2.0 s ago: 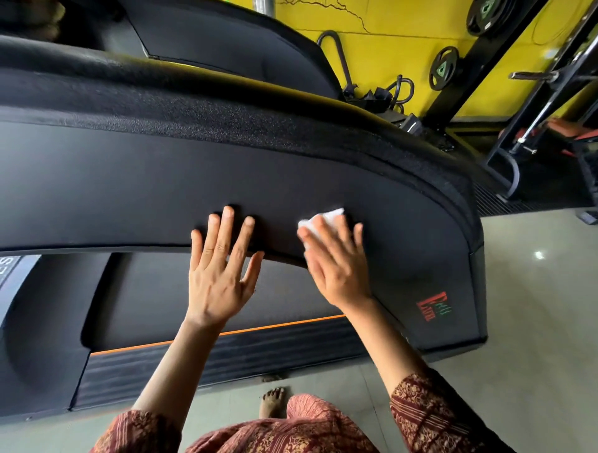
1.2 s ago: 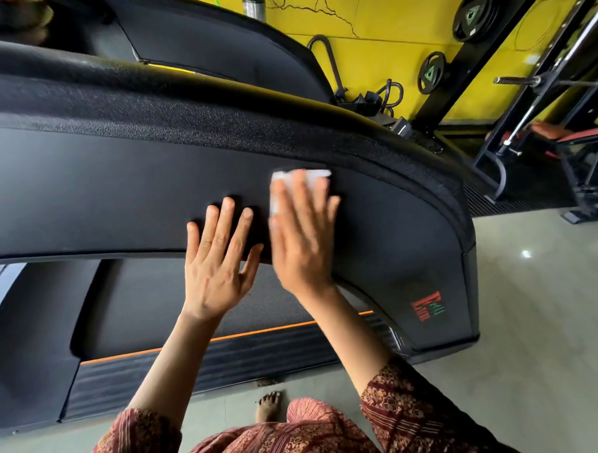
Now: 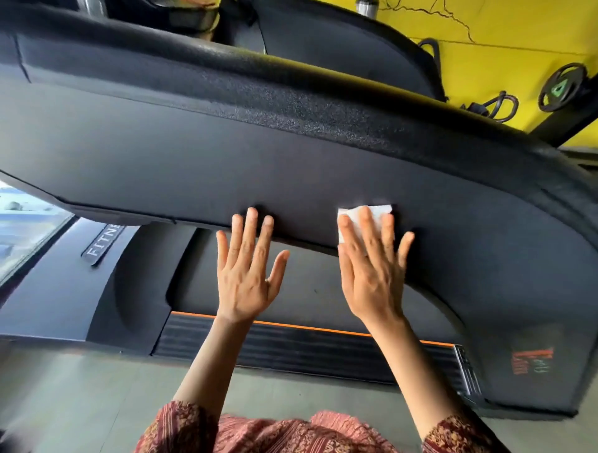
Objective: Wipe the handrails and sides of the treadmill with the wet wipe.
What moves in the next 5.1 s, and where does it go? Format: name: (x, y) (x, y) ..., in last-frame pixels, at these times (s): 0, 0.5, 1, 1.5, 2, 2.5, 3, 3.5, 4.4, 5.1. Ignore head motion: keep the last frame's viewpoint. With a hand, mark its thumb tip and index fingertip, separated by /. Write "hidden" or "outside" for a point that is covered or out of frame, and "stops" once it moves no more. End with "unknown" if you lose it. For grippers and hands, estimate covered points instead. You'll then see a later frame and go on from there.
white wet wipe: (364, 220) (226, 208) (148, 143) (68, 113) outside outside (156, 36) (397, 88) outside outside
left hand: (282, 248)/(264, 214) (183, 228)/(159, 192) (85, 196)/(53, 157) (4, 173)/outside outside outside (106, 68)/(92, 23) (333, 104)/(327, 73) (470, 155)/(465, 117) outside
right hand: (345, 238)/(346, 209) (230, 232)/(216, 201) (146, 174)/(135, 133) (85, 160)/(43, 112) outside outside (133, 69)/(143, 22) (369, 112)/(380, 75) (578, 199)/(592, 168) outside

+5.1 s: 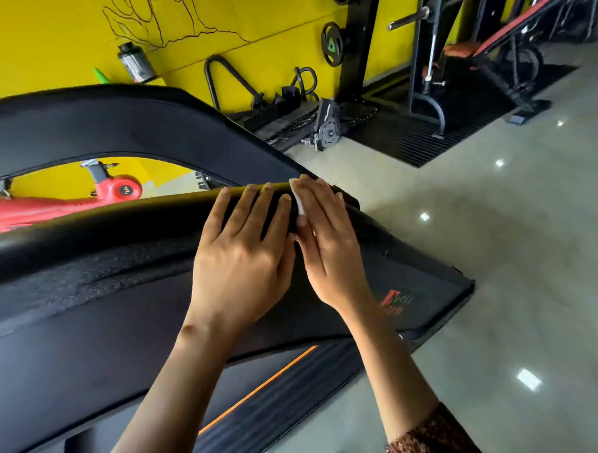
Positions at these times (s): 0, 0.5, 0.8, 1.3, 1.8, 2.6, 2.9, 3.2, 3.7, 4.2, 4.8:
white wet wipe: (299, 198) (357, 215) (395, 230) (377, 242) (349, 207) (346, 229) (337, 248) (238, 243) (138, 250) (45, 274) outside
left hand: (283, 222)/(276, 193) (323, 215)/(311, 187) (324, 216)/(313, 188) (324, 218)/(313, 186) (321, 220)/(314, 192) (228, 244)/(217, 213) (194, 255)/(184, 222) (178, 260)/(167, 226) (42, 302)/(16, 267) outside outside
right hand: (309, 212)/(304, 181) (364, 222)/(351, 210) (393, 235)/(386, 218) (371, 249)/(386, 224) (351, 218)/(339, 200) (335, 235)/(344, 205) (334, 257)/(338, 227) (233, 272)/(229, 229) (136, 273)/(134, 218) (30, 293)/(54, 233) outside

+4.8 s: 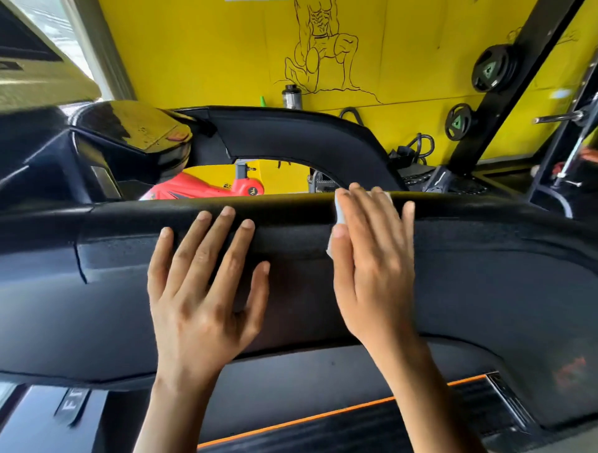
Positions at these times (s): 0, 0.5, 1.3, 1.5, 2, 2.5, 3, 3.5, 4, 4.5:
white wet wipe: (350, 217) (268, 228) (405, 243) (533, 277) outside outside outside outside outside outside
left hand: (249, 257)/(237, 221) (176, 279)/(159, 234) (302, 265)/(302, 229) (481, 284)/(485, 244) outside outside outside outside outside outside/(591, 149)
right hand: (330, 224)/(329, 192) (252, 242)/(264, 198) (400, 266)/(404, 226) (544, 292)/(536, 252) outside outside outside outside outside outside

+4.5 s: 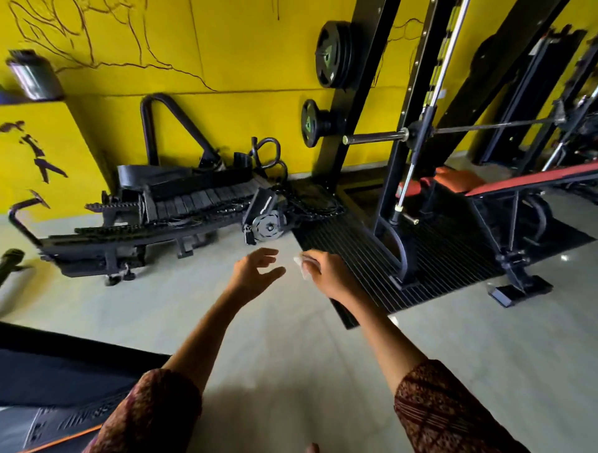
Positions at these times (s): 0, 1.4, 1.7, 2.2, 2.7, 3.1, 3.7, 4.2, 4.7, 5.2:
white wet wipe: (305, 264) (64, 165) outside outside outside outside outside hidden hidden hidden
left hand: (283, 271)/(276, 256) (59, 175)/(46, 172) outside outside outside outside outside unknown
right hand: (304, 262)/(301, 258) (59, 161)/(55, 165) outside outside outside outside outside unknown

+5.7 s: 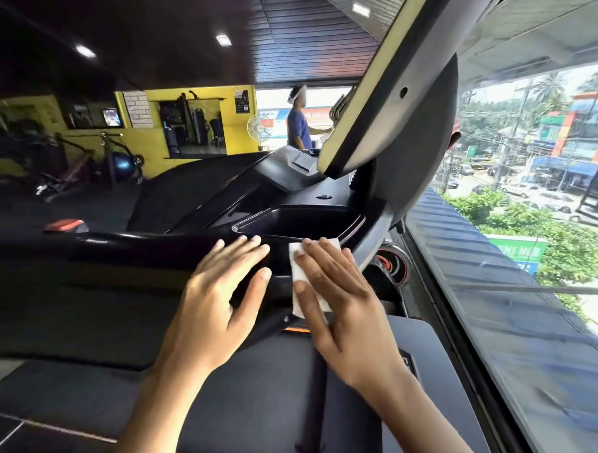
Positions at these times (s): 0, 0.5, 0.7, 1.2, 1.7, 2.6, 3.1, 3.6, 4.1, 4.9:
white wet wipe: (310, 275) (219, 238) (173, 229) (122, 259) (165, 268) (265, 286) (233, 317) (179, 331) (81, 348) (93, 327)
left hand: (261, 269)/(262, 245) (120, 248)/(131, 228) (63, 240)/(81, 222) (49, 257)/(67, 233) (45, 266)/(60, 237) (146, 283)/(143, 250) (146, 305)/(132, 264) (107, 352)/(92, 314) (52, 354)/(26, 320) (41, 346)/(14, 313)
right hand: (304, 280)/(302, 248) (209, 254)/(224, 236) (161, 250)/(173, 257) (107, 249)/(137, 238) (155, 275)/(174, 243) (254, 305)/(268, 270) (219, 334)/(226, 297) (160, 357)/(159, 322) (66, 365)/(67, 338) (86, 338)/(93, 312)

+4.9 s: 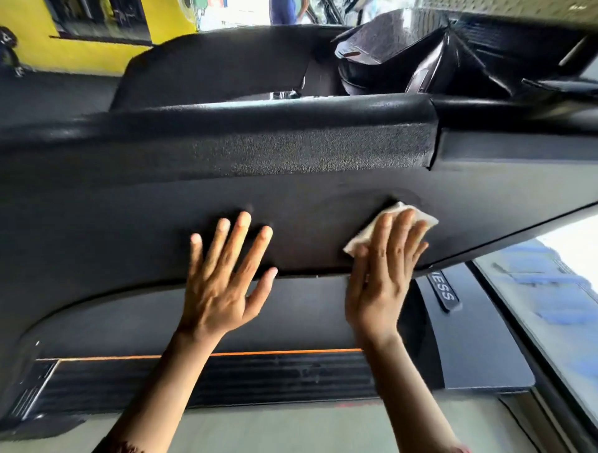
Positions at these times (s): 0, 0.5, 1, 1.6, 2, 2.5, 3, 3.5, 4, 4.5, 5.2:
white wet wipe: (389, 228) (464, 212) (484, 209) (576, 204) outside (491, 200) (457, 142) (375, 129) (251, 147) (231, 224) (200, 214)
left hand: (273, 262)/(263, 221) (323, 250)/(322, 208) (406, 241)/(422, 197) (441, 237)/(464, 194) (444, 230)/(473, 185) (448, 223)/(471, 173) (386, 211)/(383, 162) (300, 207)/(283, 156) (238, 222)/(210, 173) (201, 258)/(171, 215) (192, 271)/(170, 231)
right hand: (369, 242)/(384, 209) (417, 230)/(441, 195) (457, 229)/(484, 189) (557, 216)/(585, 182) (587, 211)/outside (506, 227)/(509, 189) (443, 172)/(463, 121) (377, 162)/(383, 115) (260, 191)/(236, 139) (260, 252)/(241, 210) (205, 248)/(186, 200)

